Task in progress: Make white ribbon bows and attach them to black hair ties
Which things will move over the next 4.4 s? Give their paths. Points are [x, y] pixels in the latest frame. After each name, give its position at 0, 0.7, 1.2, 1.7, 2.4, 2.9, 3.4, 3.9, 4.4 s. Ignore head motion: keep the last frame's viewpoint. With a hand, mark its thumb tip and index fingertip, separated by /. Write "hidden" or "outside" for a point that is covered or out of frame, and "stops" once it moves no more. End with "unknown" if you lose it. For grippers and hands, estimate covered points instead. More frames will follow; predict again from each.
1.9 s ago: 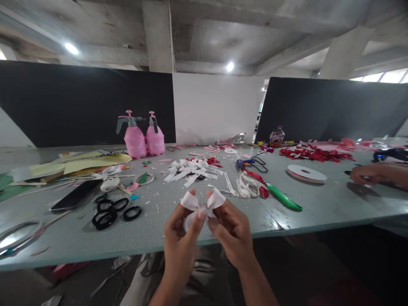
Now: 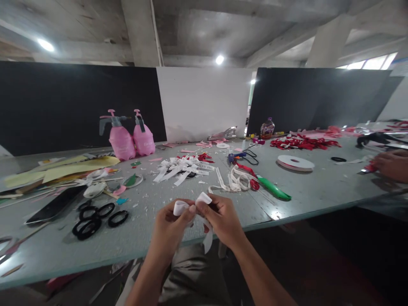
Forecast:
white ribbon bow: [194, 207] [184, 205] [185, 209] stops
blue hot glue gun: [234, 158] [232, 159] [233, 158] [236, 154] [197, 170] [196, 181] stops
left hand: [195, 207]/[193, 207] [179, 200]/[178, 201] [179, 206]/[181, 205] [175, 212]/[180, 204] [176, 209]/[176, 200] [181, 211]/[179, 203] stops
right hand: [199, 205]/[197, 212] [236, 160]/[238, 153] [237, 160]/[240, 154] [237, 152]/[241, 150] [203, 175]/[204, 166] [205, 186]/[202, 179] stops

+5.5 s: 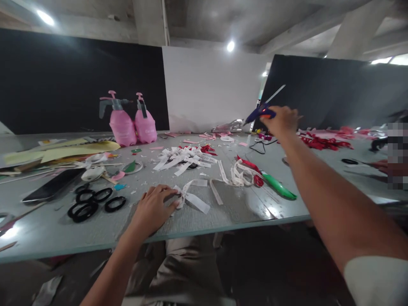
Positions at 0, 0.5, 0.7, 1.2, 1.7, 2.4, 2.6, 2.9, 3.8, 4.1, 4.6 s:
blue hot glue gun: [260, 112] [249, 154] [246, 154] [239, 152] stops
black hair tie: [103, 195] [103, 195] [103, 195] [103, 195] [103, 193] [190, 176] [199, 175] [223, 184] [184, 197] stops
left hand: [177, 202]/[178, 192] [177, 201]/[178, 193] [177, 200]/[178, 192] [176, 201]/[178, 193] [167, 205]/[171, 197] [171, 192]/[174, 186] [197, 186]/[196, 183] [225, 196]/[223, 197] [175, 205]/[177, 190] [175, 204]/[181, 194] [176, 204]/[182, 198]
right hand: [261, 119]/[270, 113] [252, 153]/[258, 153] unknown

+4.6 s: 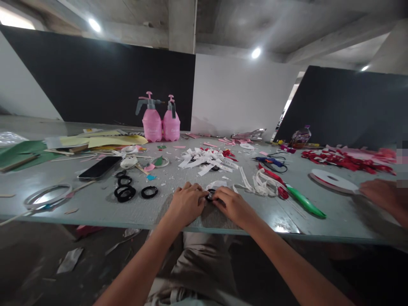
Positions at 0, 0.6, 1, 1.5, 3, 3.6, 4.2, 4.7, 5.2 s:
white ribbon bow: [210, 188] [210, 188] [210, 187] [209, 193] [219, 160] [219, 160] [219, 160] hidden hidden
white ribbon strip: [242, 185] [242, 185] [242, 185] [242, 185] [242, 185] [242, 185] [250, 181] [271, 174] [241, 136]
left hand: [204, 199]/[209, 194] [203, 198]/[208, 193] [203, 199]/[207, 195] [200, 197]/[209, 184] [159, 153]/[158, 148] [129, 184]/[126, 184] [164, 168]/[165, 162] [225, 176]/[225, 174] [227, 143]/[230, 147]
right hand: [215, 201]/[212, 202] [214, 201]/[207, 191] [211, 201]/[206, 190] [220, 194]/[215, 192] [231, 159]/[232, 159] [233, 152]/[232, 151] [244, 181]/[248, 183] [252, 168]/[253, 173] [227, 138]/[225, 143]

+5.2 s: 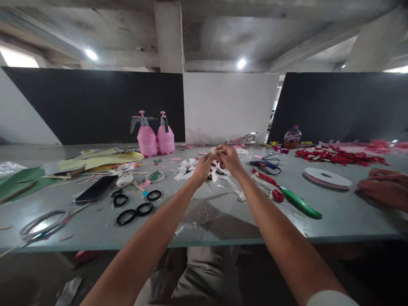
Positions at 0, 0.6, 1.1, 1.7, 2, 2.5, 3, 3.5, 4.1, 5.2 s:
white ribbon strip: [215, 153] [192, 166] [194, 183] [183, 173] [193, 171] [191, 166] [205, 171] stops
left hand: [216, 155]/[220, 157] [173, 155]/[182, 153] [198, 162]/[207, 164] [162, 163]/[169, 158] [182, 159]/[188, 157] [152, 158]/[157, 155] [205, 168]/[205, 170] [204, 169]/[202, 171] [204, 171]/[203, 169] [200, 172]/[201, 173]
right hand: [215, 150]/[214, 154] [204, 167]/[203, 169] [195, 171]/[196, 178] [198, 173]/[204, 178] [202, 169]/[204, 173] [211, 167]/[208, 166] [208, 168]/[204, 164] [206, 168]/[203, 167] [204, 169]/[202, 168] [204, 172]/[202, 173]

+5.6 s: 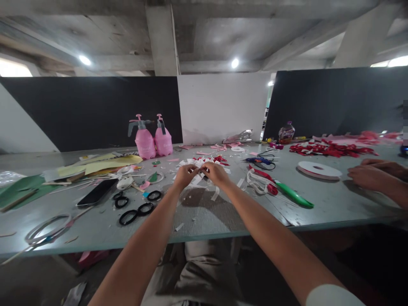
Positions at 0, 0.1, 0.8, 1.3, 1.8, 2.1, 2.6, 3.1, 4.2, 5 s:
left hand: [199, 169]/[199, 171] [199, 169]/[199, 171] [199, 170]/[198, 171] [198, 171]/[197, 172] [186, 163]/[188, 168] [197, 165]/[198, 163] [200, 168]/[199, 168] stops
right hand: [202, 170]/[201, 170] [202, 170]/[201, 170] [201, 170]/[201, 170] [200, 172]/[200, 172] [201, 169]/[200, 170] [201, 167]/[200, 168] [201, 167]/[200, 170] [201, 169]/[200, 171] [202, 170]/[201, 172] [209, 161]/[207, 164]

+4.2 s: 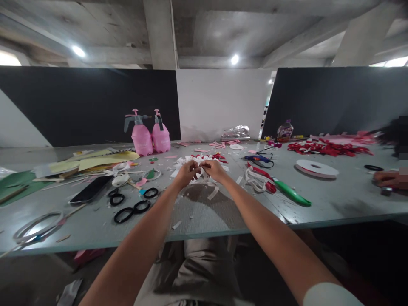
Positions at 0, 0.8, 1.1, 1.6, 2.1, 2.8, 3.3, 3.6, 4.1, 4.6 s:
left hand: [201, 169]/[197, 169] [200, 167]/[197, 168] [197, 163]/[195, 171] [201, 165]/[198, 168] [198, 166]/[197, 163] [193, 163]/[193, 162] [194, 164]/[193, 163] [193, 164]/[193, 163] [193, 165]/[193, 163] [195, 167]/[197, 164]
right hand: [200, 168]/[199, 170] [207, 159]/[206, 162] [207, 160]/[207, 161] [202, 164]/[202, 165] [203, 160]/[203, 168] [200, 169]/[199, 171] [199, 169]/[198, 172] [198, 170]/[198, 173] [196, 169]/[197, 173] [198, 168]/[202, 172]

